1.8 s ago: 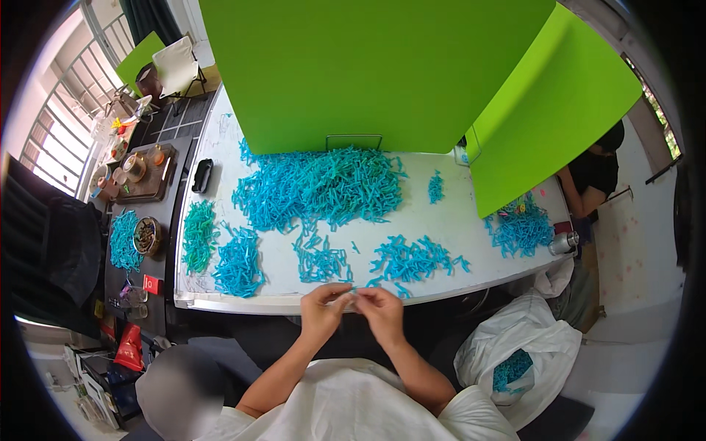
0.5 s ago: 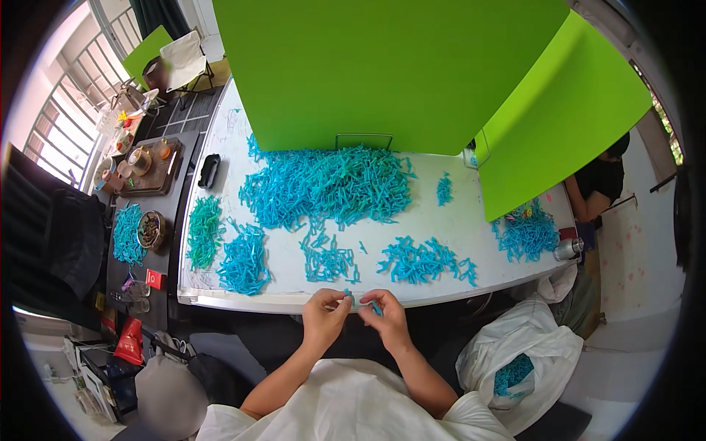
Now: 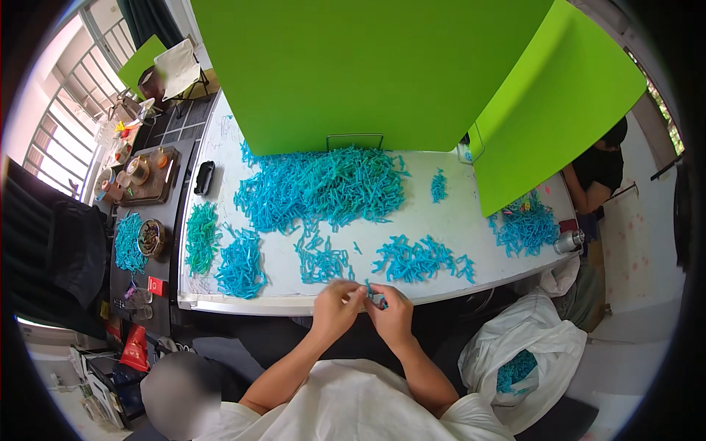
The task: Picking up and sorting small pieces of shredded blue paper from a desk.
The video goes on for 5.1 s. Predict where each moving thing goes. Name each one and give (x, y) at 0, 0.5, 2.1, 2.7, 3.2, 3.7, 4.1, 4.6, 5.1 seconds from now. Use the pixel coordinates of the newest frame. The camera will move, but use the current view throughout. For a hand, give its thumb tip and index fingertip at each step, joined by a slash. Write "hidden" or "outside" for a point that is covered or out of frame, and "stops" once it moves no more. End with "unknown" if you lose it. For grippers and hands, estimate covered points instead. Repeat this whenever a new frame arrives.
small blue piece: (367, 287) (378, 278) (479, 257) (479, 248) stops
small blue piece: hidden hidden hidden hidden (345, 280) (348, 287) (357, 295) (466, 264) hidden
left hand: (362, 290)/(359, 289) (348, 272)/(343, 272) (357, 296)/(358, 288) (347, 259)/(342, 250) (342, 279)/(340, 276) (340, 292)/(336, 289) (349, 296)/(347, 294) (353, 299)/(354, 290) (339, 301)/(341, 296)
right hand: (367, 300)/(372, 290) (376, 282)/(377, 276) (468, 269)/(475, 260) (407, 289)/(402, 282) (370, 296)/(370, 280) (348, 296)/(356, 282) (353, 302)/(361, 279) (459, 271)/(465, 262) (443, 269)/(450, 248)

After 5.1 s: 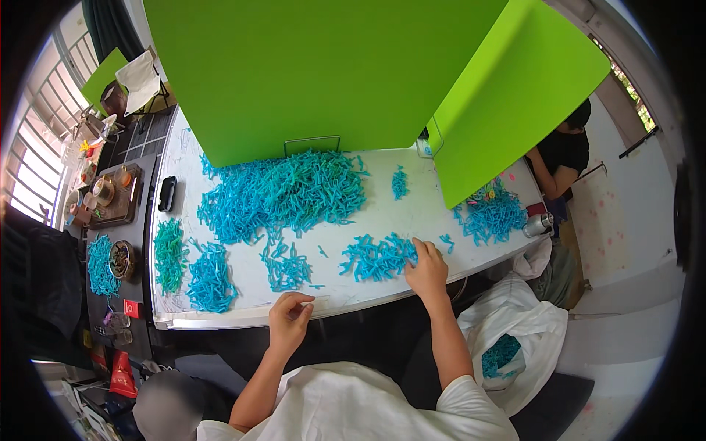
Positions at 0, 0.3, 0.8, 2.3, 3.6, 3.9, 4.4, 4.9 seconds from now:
bunch of small blue pieces: (410, 251) (406, 250) (414, 250) (335, 300) hidden (349, 301) (341, 301) (355, 294)
left hand: (311, 306)/(311, 301) (312, 308)/(314, 305) (305, 306)/(306, 303) (303, 296)/(300, 293) (314, 304)/(317, 299) (339, 304)/(338, 293) (319, 296)/(316, 292) (298, 259)/(298, 258)
right hand: (411, 264)/(416, 243) (405, 259)/(408, 239) (411, 256)/(417, 245) (328, 289)/(326, 285) (437, 261)/(433, 256) (368, 276)/(337, 279) (326, 300)/(326, 296) (340, 291)/(339, 290)

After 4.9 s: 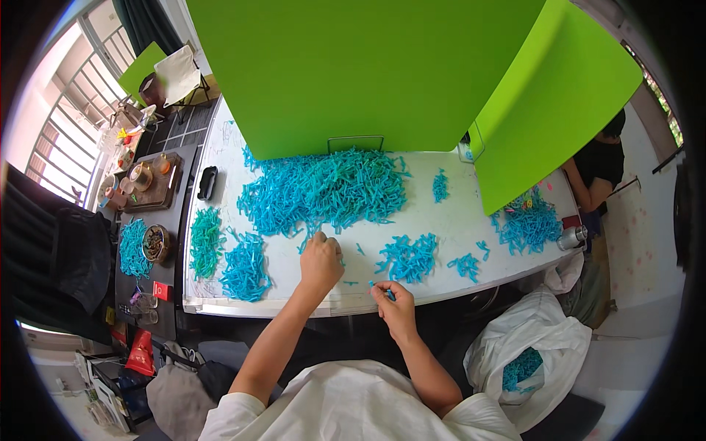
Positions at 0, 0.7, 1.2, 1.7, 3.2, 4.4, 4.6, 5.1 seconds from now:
bunch of small blue pieces: (388, 293) (368, 289) (368, 289) hidden hidden hidden hidden hidden
small blue piece: hidden (335, 281) (346, 281) (436, 278) hidden hidden hidden hidden
small blue piece: hidden hidden hidden hidden (378, 279) (353, 283) (355, 282) (357, 293)
left hand: (335, 255)/(335, 254) (330, 280)/(328, 276) (337, 284)/(335, 279) (366, 288)/(363, 273) (335, 249)/(328, 248) (344, 288)/(345, 283) (344, 288)/(345, 283) (349, 295)/(349, 289)
right hand: (374, 290)/(373, 288) (353, 283)/(352, 283) (354, 285)/(353, 285) (425, 274)/(426, 273) (375, 282)/(374, 278) (358, 288)/(357, 287) (362, 287)/(360, 285) (358, 299)/(357, 298)

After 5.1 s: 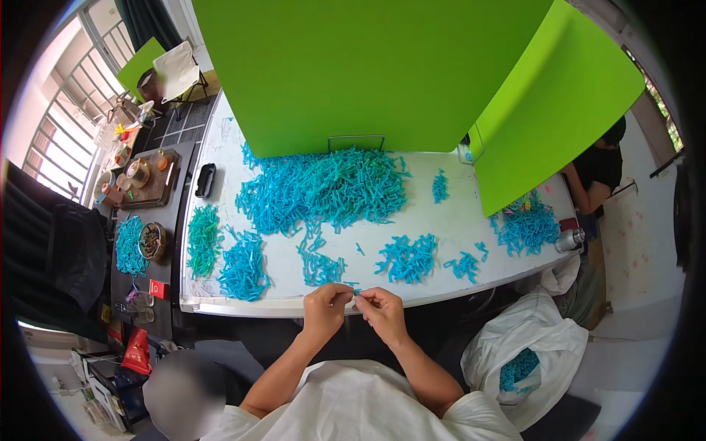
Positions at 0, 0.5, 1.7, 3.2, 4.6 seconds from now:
handful of small blue pieces: (393, 270) (393, 270) (393, 270) (393, 270) (408, 272)
small blue piece: (356, 292) (471, 262) hidden hidden hidden
small blue piece: hidden hidden (372, 297) (343, 290) hidden
left hand: (348, 294)/(349, 289) (322, 284)/(320, 280) (347, 269)/(342, 267) (336, 295)/(332, 291) (396, 282)/(394, 264)
right hand: (358, 299)/(356, 298) (464, 268)/(471, 259) (369, 302)/(372, 295) (350, 294)/(347, 292) (420, 277)/(426, 267)

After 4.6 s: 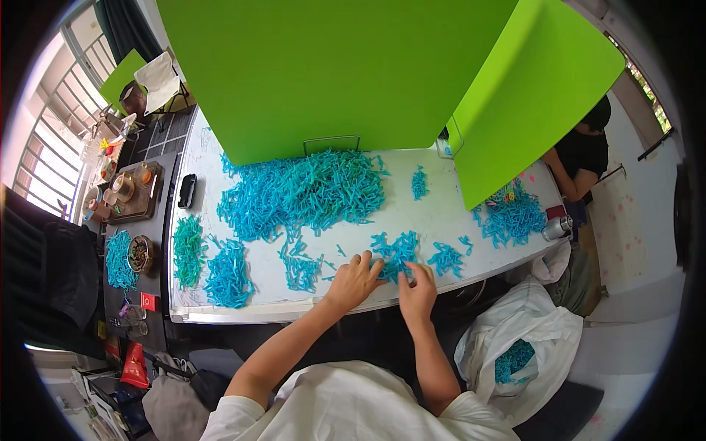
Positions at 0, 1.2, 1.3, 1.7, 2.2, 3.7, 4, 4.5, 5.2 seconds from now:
handful of small blue pieces: (390, 271) (358, 295) (354, 300) (348, 307) (345, 315) (351, 308) (339, 320) (357, 312) (336, 316)
small blue piece: hidden hidden hidden hidden hidden (321, 304) (323, 309) (345, 289) (324, 293)
left hand: (380, 281)/(376, 263) (359, 290)/(351, 282) (354, 293)/(347, 287) (336, 289)/(335, 275) (325, 293)/(320, 291) (313, 291)/(318, 290) (316, 300)/(319, 296) (311, 277)/(307, 271) (321, 298)/(318, 295)
right hand: (404, 275)/(409, 265) (369, 276)/(349, 272) (365, 274)/(345, 276) (346, 282)/(333, 283) (341, 291)/(338, 285) (352, 290)/(347, 288) (333, 304)/(327, 304) (348, 294)/(345, 292) (329, 299)/(322, 294)

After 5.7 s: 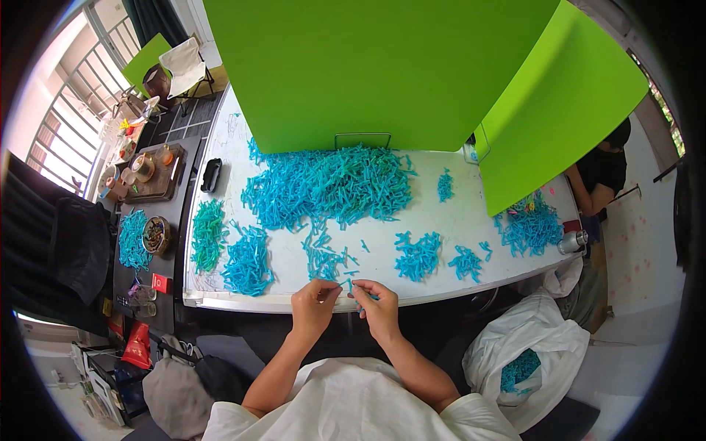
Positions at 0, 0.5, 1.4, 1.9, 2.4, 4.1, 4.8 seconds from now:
handful of small blue pieces: (362, 306) (369, 298) (385, 298) (393, 298) (372, 315) (369, 294) (381, 302)
small blue piece: (350, 284) (350, 285) (462, 265) hidden hidden hidden hidden
small blue piece: hidden hidden hidden hidden (351, 303) (352, 282) (362, 290)
left hand: (338, 289)/(334, 287) (340, 289)/(334, 288) (361, 293)/(361, 283) (374, 301)/(375, 290) (352, 301)/(351, 299) (340, 287)/(337, 283) (357, 293)/(353, 293)
right hand: (355, 288)/(353, 283) (356, 287)/(354, 284) (454, 270)/(458, 265) (404, 272)/(389, 275) (365, 292)/(356, 292) (357, 284)/(354, 280) (366, 296)/(364, 296)

